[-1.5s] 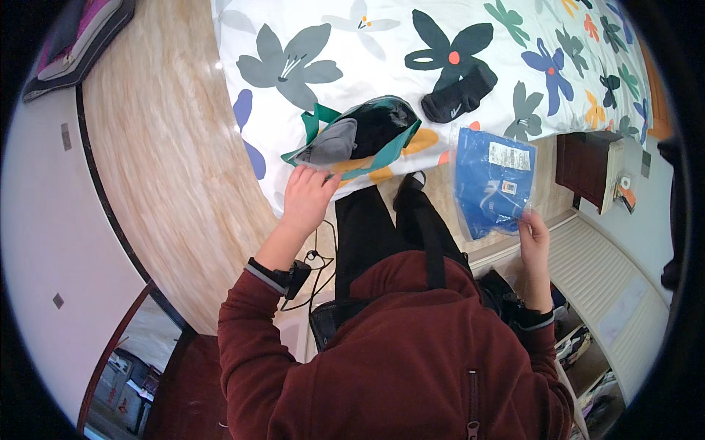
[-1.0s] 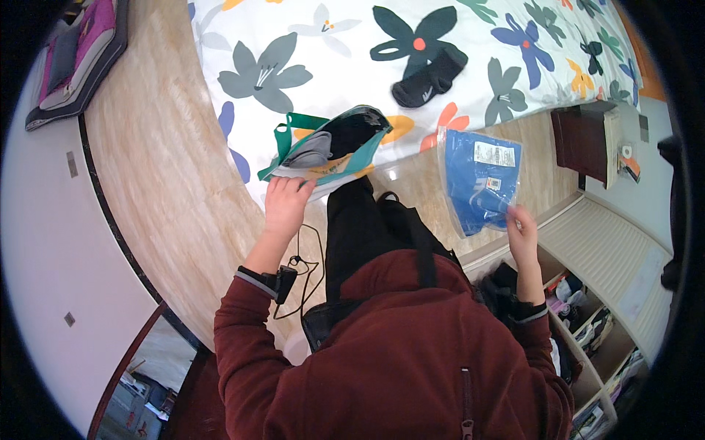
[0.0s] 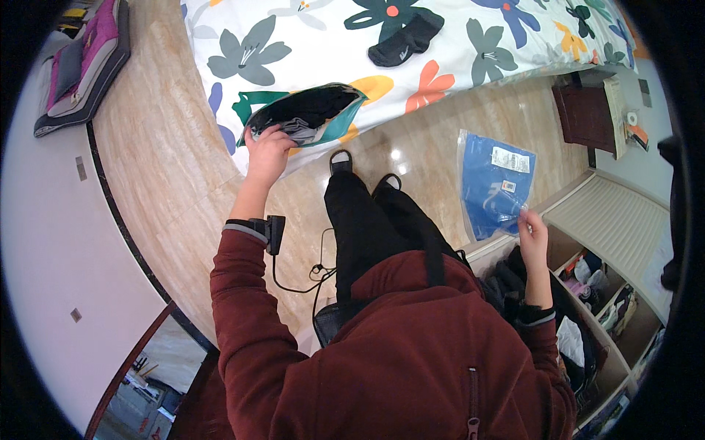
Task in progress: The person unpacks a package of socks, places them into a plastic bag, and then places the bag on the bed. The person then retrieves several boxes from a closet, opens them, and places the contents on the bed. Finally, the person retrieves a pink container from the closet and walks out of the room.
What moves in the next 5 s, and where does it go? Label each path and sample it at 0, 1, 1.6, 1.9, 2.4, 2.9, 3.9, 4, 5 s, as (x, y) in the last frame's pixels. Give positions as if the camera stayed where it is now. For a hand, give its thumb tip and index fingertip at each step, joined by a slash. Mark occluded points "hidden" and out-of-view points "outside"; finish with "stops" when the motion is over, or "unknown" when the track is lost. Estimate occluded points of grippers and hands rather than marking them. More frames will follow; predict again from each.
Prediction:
green-trimmed clear zip bag: (303, 115) (296, 87) (300, 93) (290, 58) (301, 79) stops
blue plastic bag: (497, 181) (462, 174) (455, 172) (450, 171) (422, 155) (305, 262) stops
left hand: (286, 147)/(292, 147) (272, 126)/(280, 120) (265, 120)/(265, 113) (242, 87)/(240, 77) (346, 150)/(356, 133) (184, 136)/(191, 130) (428, 22)/(418, 23) (462, 28)/(452, 30) (644, 225)/(642, 227)
right hand: (519, 218)/(518, 215) (489, 214)/(488, 208) (483, 212)/(482, 205) (477, 214)/(474, 205) (442, 201)/(435, 187) (458, 197)/(453, 188) (541, 257)/(540, 250) (545, 263)/(545, 256) (600, 276)/(599, 273)

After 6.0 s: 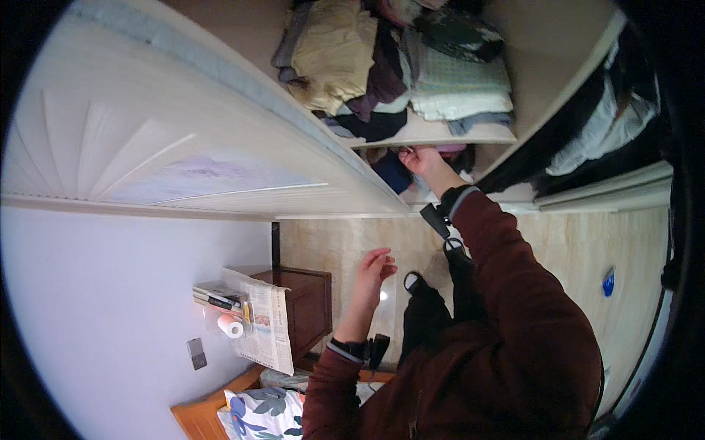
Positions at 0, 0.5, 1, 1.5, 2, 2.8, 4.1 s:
white bag with black lettering: (405, 152) (496, 248) (598, 322) (603, 360) (613, 353) (589, 327) (582, 359)
dark gray socks: hidden hidden hidden (593, 346) (604, 346) (619, 377) (596, 336)
left hand: (384, 255)/(389, 250) (471, 226)/(484, 227) (567, 284)/(574, 272) (590, 297)/(601, 298) (606, 299)/(612, 308) (589, 287)/(600, 260) (610, 295)/(608, 299)
right hand: (411, 139)/(409, 138) (522, 300)/(513, 292) (587, 346)/(597, 338) (577, 380)/(585, 371) (589, 365)/(596, 351) (607, 398)/(619, 388) (580, 381)/(589, 370)

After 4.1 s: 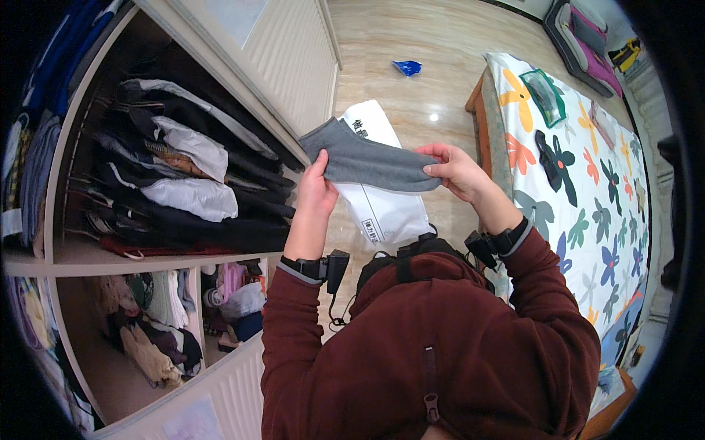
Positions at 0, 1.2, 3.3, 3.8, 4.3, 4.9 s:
white bag with black lettering: (380, 192) (603, 106) (424, 41) hidden hidden hidden
dark gray socks: (369, 159) (570, 152) hidden hidden hidden hidden
left hand: (322, 151)/(334, 145) (485, 105)/(483, 102) (357, 148)/(353, 150) (353, 204)/(347, 205) (393, 316)/(391, 315) (364, 333)/(360, 333)
right hand: (426, 170)/(418, 154) (583, 166)/(582, 163) (429, 44)/(430, 50) (322, 78)/(322, 82) (291, 254)/(292, 256) (259, 288)/(260, 286)

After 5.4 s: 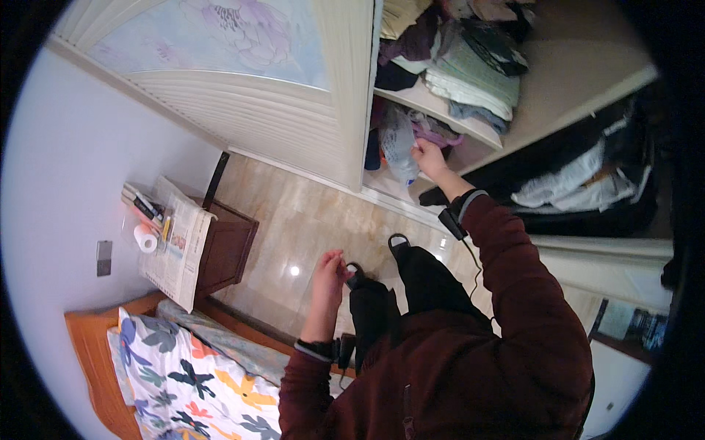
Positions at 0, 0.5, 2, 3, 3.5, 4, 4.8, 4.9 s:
frosted zip bag with blue stripe: (398, 144) (442, 260) (535, 390) (545, 372) (536, 372) (556, 354) (541, 304) (533, 313)
stack of light gray socks: hidden (442, 260) (536, 389) (537, 379) (532, 368) (551, 349) (532, 400) (538, 397)
left hand: (337, 255)/(340, 250) (373, 211)/(367, 186) (512, 368)/(527, 351) (528, 358)/(547, 342) (542, 350)/(558, 333) (546, 333)/(547, 334) (544, 272)/(544, 273) (541, 282)/(544, 285)
right hand: (413, 147)/(415, 147) (482, 273)/(489, 275) (507, 418)/(517, 412) (537, 391)/(552, 380) (522, 386)/(535, 372) (539, 368)/(549, 358) (530, 412)/(539, 389) (533, 412)/(544, 388)

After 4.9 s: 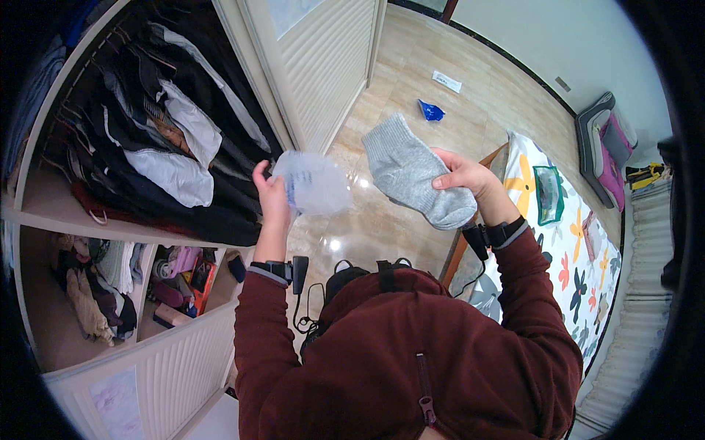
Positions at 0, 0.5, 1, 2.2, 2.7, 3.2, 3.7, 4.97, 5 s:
frosted zip bag with blue stripe: (312, 183) (380, 194) (342, 115) (325, 113) (323, 121) (363, 83) outside (300, 51) (302, 49)
stack of light gray socks: (416, 176) (355, 152) (318, 158) (298, 178) (302, 203) (306, 201) (338, 175) (233, 170) (234, 173)
left hand: (280, 174)/(284, 168) (355, 175)/(371, 169) (286, 151)/(306, 133) (250, 178)/(272, 149) (319, 213)/(310, 180) (318, 204)/(314, 180) (348, 151)/(303, 79) (236, 167)/(258, 138) (231, 163)/(254, 133)
right hand: (436, 186)/(411, 160) (406, 182)/(379, 155) (385, 208)/(358, 190) (365, 215)/(358, 199) (393, 143)/(384, 143) (436, 76)/(431, 74) (528, 10)/(492, 6) (412, 78)/(382, 79) (413, 76)/(384, 75)

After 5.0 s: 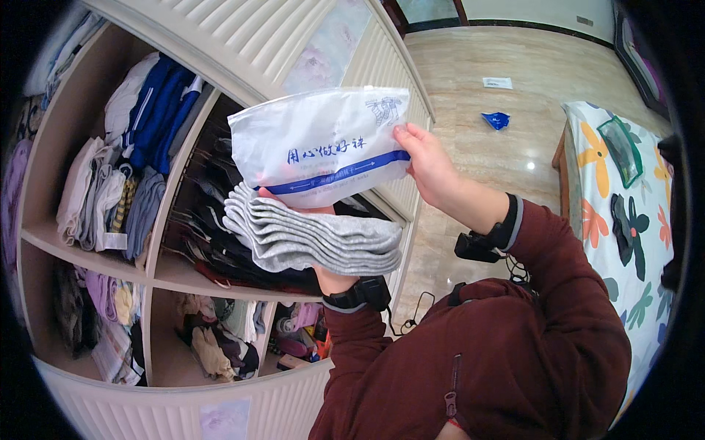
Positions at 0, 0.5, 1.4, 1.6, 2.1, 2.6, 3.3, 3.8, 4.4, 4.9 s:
frosted zip bag with blue stripe: (321, 145) (316, 142) (318, 141) (320, 148) (333, 144) (331, 146) (332, 143) (334, 143) (369, 164) (395, 182)
stack of light gray socks: (312, 236) (305, 248) (303, 244) (303, 248) (310, 244) (310, 247) (310, 247) (307, 252) (266, 240) (325, 188)
left hand: (308, 230)/(318, 207) (253, 206)/(255, 180) (258, 215)/(257, 188) (259, 224)/(256, 192) (264, 201)/(270, 173) (265, 202)/(271, 173) (265, 200)/(272, 170) (260, 208)/(269, 177) (254, 258)/(232, 195) (323, 185)/(314, 157)
right hand: (398, 128)/(383, 136) (401, 117)/(386, 116) (412, 114)/(396, 117) (416, 92)/(392, 103) (399, 61)/(388, 79) (394, 65)/(386, 81) (400, 61)/(391, 76) (403, 61)/(392, 76) (368, 87)/(366, 91) (365, 130)/(366, 124)

